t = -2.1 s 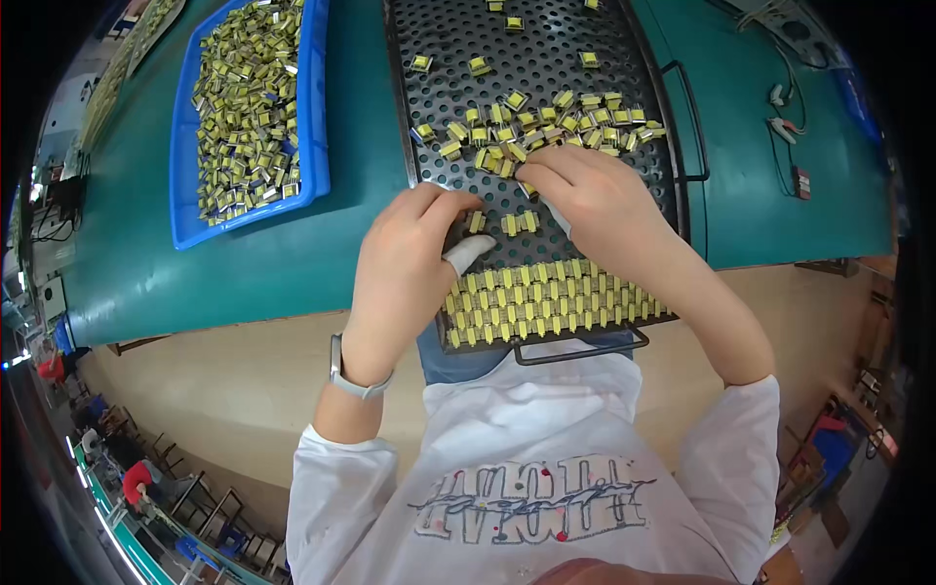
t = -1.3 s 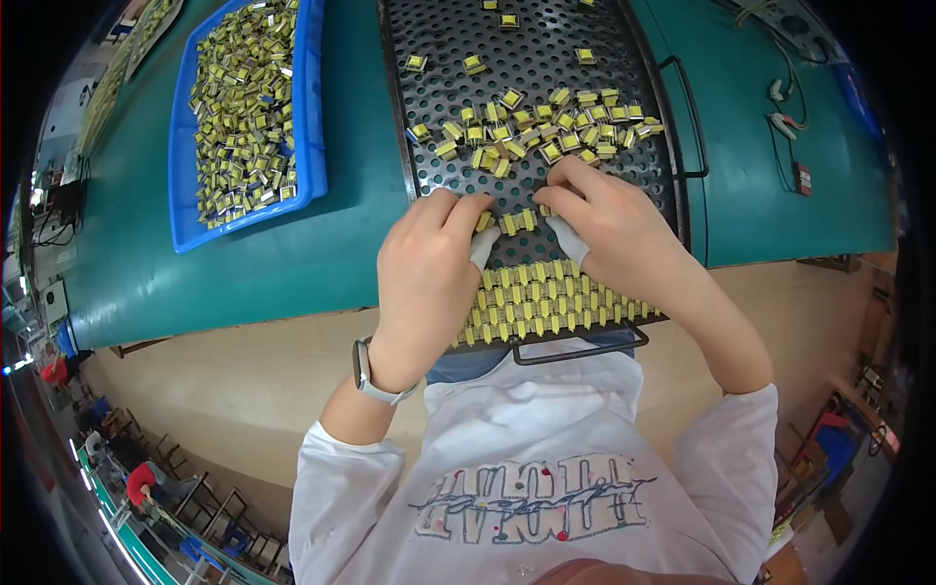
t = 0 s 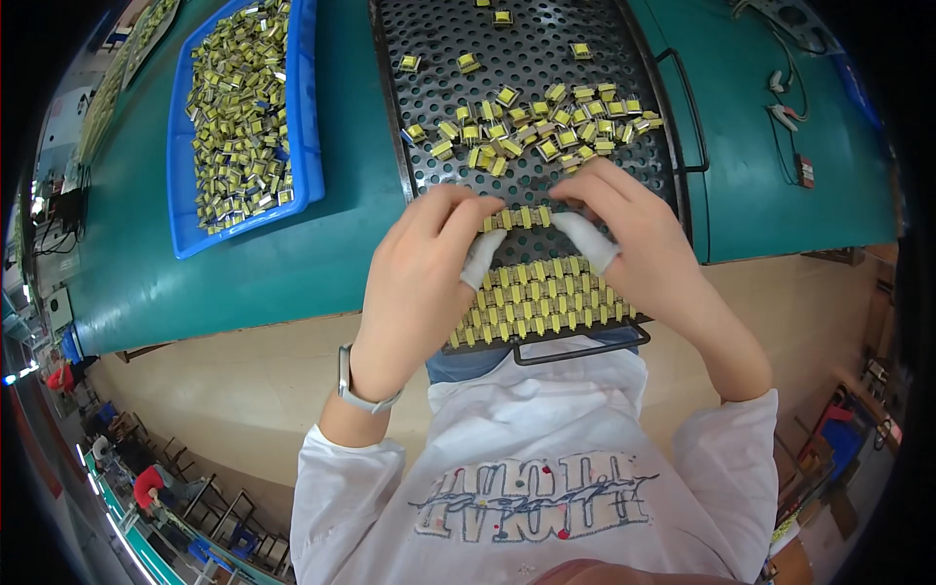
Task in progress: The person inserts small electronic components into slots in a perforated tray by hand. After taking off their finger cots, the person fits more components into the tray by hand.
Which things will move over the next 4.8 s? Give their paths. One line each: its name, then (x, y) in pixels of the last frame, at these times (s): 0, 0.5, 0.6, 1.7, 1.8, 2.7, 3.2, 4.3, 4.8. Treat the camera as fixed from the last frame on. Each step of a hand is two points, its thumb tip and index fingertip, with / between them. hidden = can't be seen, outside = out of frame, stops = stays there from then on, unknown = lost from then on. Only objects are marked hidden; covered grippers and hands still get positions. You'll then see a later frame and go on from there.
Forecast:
yellow electronic component: hidden hidden hidden hidden hidden hidden hidden (481, 150) (468, 173)
left hand: (485, 243)/(494, 208) (516, 303)/(559, 272) (512, 308)/(559, 274) (616, 559)/(660, 475) (608, 559)/(641, 471) (533, 401)/(552, 349) (493, 283)/(520, 279) (474, 173)/(479, 142) (468, 186)/(465, 148)
right hand: (581, 231)/(557, 201) (616, 294)/(567, 263) (615, 293)/(567, 261) (614, 286)/(570, 257) (613, 285)/(569, 257) (615, 288)/(571, 255) (612, 289)/(568, 255) (580, 194)/(563, 174) (598, 213)/(566, 187)

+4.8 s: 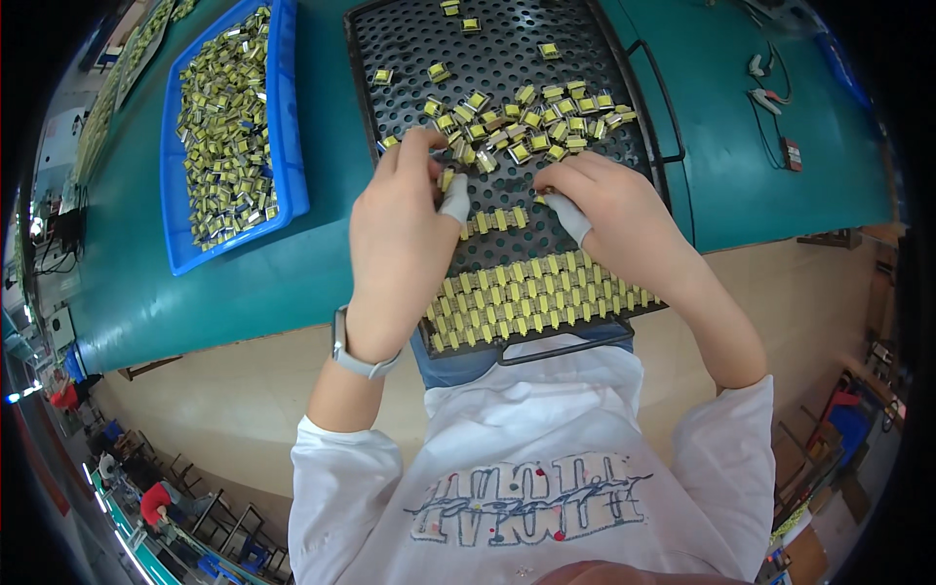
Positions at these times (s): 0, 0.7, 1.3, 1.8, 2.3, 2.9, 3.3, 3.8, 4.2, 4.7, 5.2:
yellow electronic component: (481, 222) (481, 222) (481, 222) (484, 223) (467, 228) (444, 268) stops
yellow electronic component: (500, 219) (500, 219) (500, 219) (502, 219) (486, 226) (461, 261) stops
yellow electronic component: (519, 216) (519, 216) (519, 216) (520, 217) (504, 226) (478, 262) stops
yellow electronic component: (446, 180) (433, 238) (448, 235) (449, 237) (437, 244) hidden hidden hidden hidden hidden hidden
yellow electronic component: (543, 197) (554, 206) (537, 213) (535, 214) (515, 235) (491, 260) (488, 260) (508, 255) stops
left hand: (447, 193)/(441, 155) (438, 252)/(439, 226) (449, 256)/(454, 223) (432, 248)/(445, 214) (394, 266)/(447, 220) (387, 304)/(440, 257) (414, 281)/(450, 253) (413, 274)/(442, 239) (410, 269)/(433, 248) (422, 273)/(454, 228) (470, 267)/(493, 234)
right hand: (578, 211)/(543, 187) (591, 216)/(553, 193) (547, 215)/(535, 197) (552, 219)/(534, 198) (549, 240)/(489, 216) (545, 264)/(482, 250) (542, 270)/(479, 247) (531, 271)/(485, 248) (502, 274)/(479, 247) (489, 285)/(469, 242) (541, 204)/(525, 162)

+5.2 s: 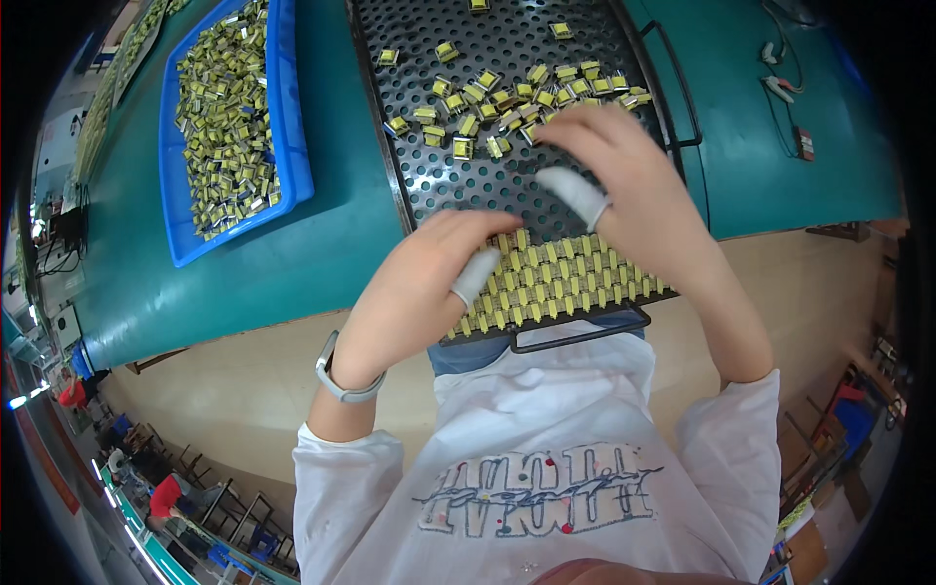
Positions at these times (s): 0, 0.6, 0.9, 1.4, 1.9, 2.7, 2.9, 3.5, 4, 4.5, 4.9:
yellow electronic component: (497, 146) (508, 154) (513, 161) (544, 183) (547, 186) (550, 187) stops
yellow electronic component: hidden (578, 168) (577, 173) (575, 182) stops
yellow electronic component: hidden hidden hidden hidden hidden (459, 151) (473, 158) (515, 182) (521, 188) (528, 187) hidden
yellow electronic component: hidden hidden hidden hidden hidden (580, 155) (587, 171) (585, 183) stops
left hand: (482, 251)/(506, 217) (461, 174)/(486, 144) (475, 183)/(502, 149) (502, 201)/(537, 173) (507, 199)/(536, 176) (435, 177)/(460, 141) (450, 178)/(467, 148) (515, 198)/(511, 172) (509, 207)/(517, 175) (522, 213)/(531, 174) (556, 206)/(560, 163)
right hand: (555, 186)/(538, 143) (594, 174)/(578, 150) (600, 195)/(567, 175) (595, 194)/(576, 170) (586, 188)/(568, 170) (626, 169)/(577, 143) (631, 187)/(587, 159) (607, 197)/(588, 172) (603, 199)/(596, 176) (608, 202)/(595, 184) (615, 202)/(600, 181)

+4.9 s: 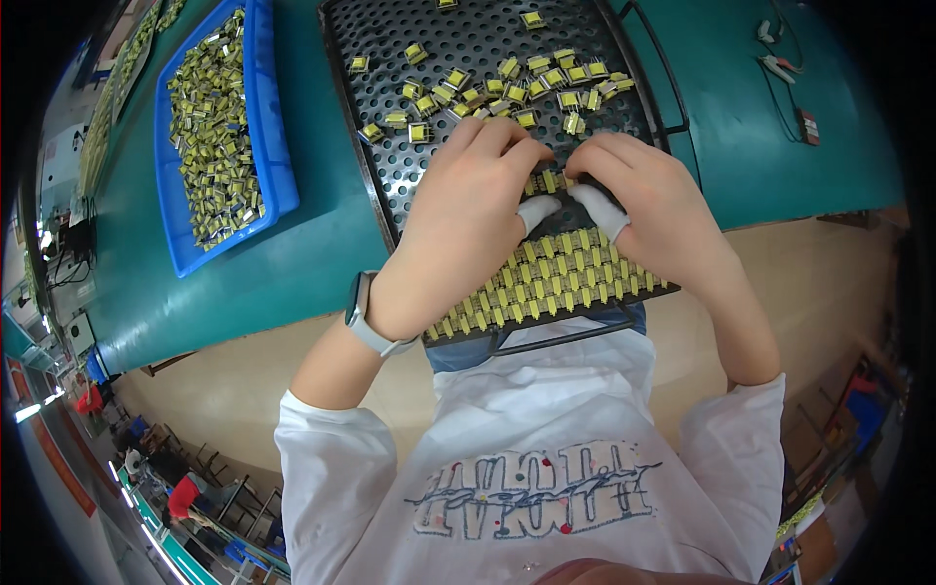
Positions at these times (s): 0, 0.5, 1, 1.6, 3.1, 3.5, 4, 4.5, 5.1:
yellow electronic component: (531, 186) hidden hidden hidden (518, 202) (522, 211) (527, 221) (532, 232) (532, 232)
yellow electronic component: (550, 181) hidden hidden hidden (535, 197) (534, 227) (544, 228) stops
yellow electronic component: (567, 180) hidden hidden hidden (552, 194) (552, 224) (562, 223) stops
yellow electronic component: hidden hidden hidden hidden (515, 128) (515, 128) (515, 128) (521, 133) (535, 154)
yellow electronic component: hidden hidden hidden hidden (573, 123) (573, 123) (573, 123) (579, 132) (602, 154)
left hand: (538, 202)/(539, 158) (544, 195)/(544, 163) (540, 195)/(547, 164) (536, 194)/(545, 164) (515, 197)/(522, 182) (511, 226)/(515, 215) (511, 219)/(520, 199) (503, 162)/(525, 126) (551, 222)/(565, 198)
right hand: (600, 195)/(581, 175) (592, 184)/(571, 163) (579, 183)/(570, 163) (574, 178)/(568, 162) (576, 195)/(546, 175) (589, 227)/(547, 209) (576, 222)/(548, 201) (613, 147)/(565, 106) (600, 173)/(591, 136)

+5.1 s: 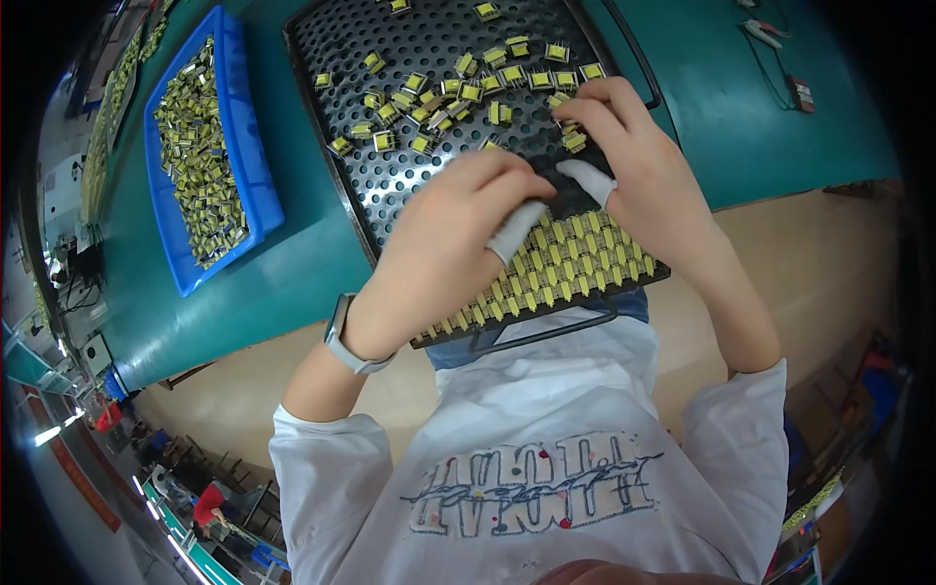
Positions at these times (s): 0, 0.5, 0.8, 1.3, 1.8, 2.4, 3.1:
yellow electronic component: (502, 148) (516, 165) (530, 168) stops
yellow electronic component: (573, 140) (555, 157) stops
yellow electronic component: hidden hidden hidden (500, 115) (487, 150) (498, 159) (513, 171)
yellow electronic component: hidden (551, 102) (551, 102) (552, 102) (576, 135) (574, 160) hidden
left hand: (524, 216)/(536, 191) (509, 177)/(509, 147) (525, 187)/(523, 152) (482, 150)/(502, 116) (468, 168)/(482, 139) (513, 188)/(505, 160) (524, 196)/(512, 154)
right hand: (575, 160)/(559, 123) (580, 166)/(555, 141) (570, 171)/(554, 152) (607, 121)/(558, 88) (597, 150)/(570, 122) (588, 173)/(570, 148) (563, 134)/(525, 116)

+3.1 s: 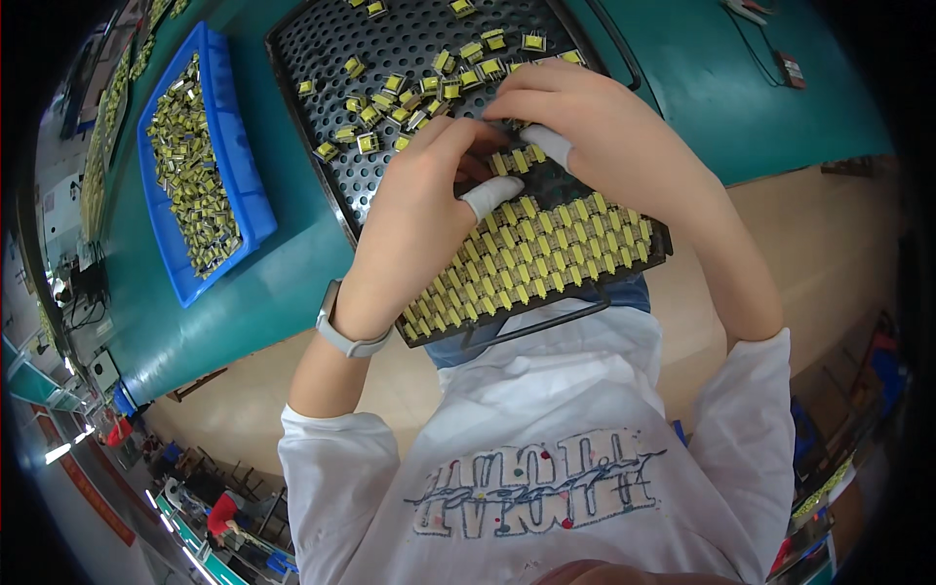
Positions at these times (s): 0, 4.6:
yellow electronic component: (499, 164) (465, 360)
left hand: (511, 188)/(497, 148) (116, 535)/(101, 473)

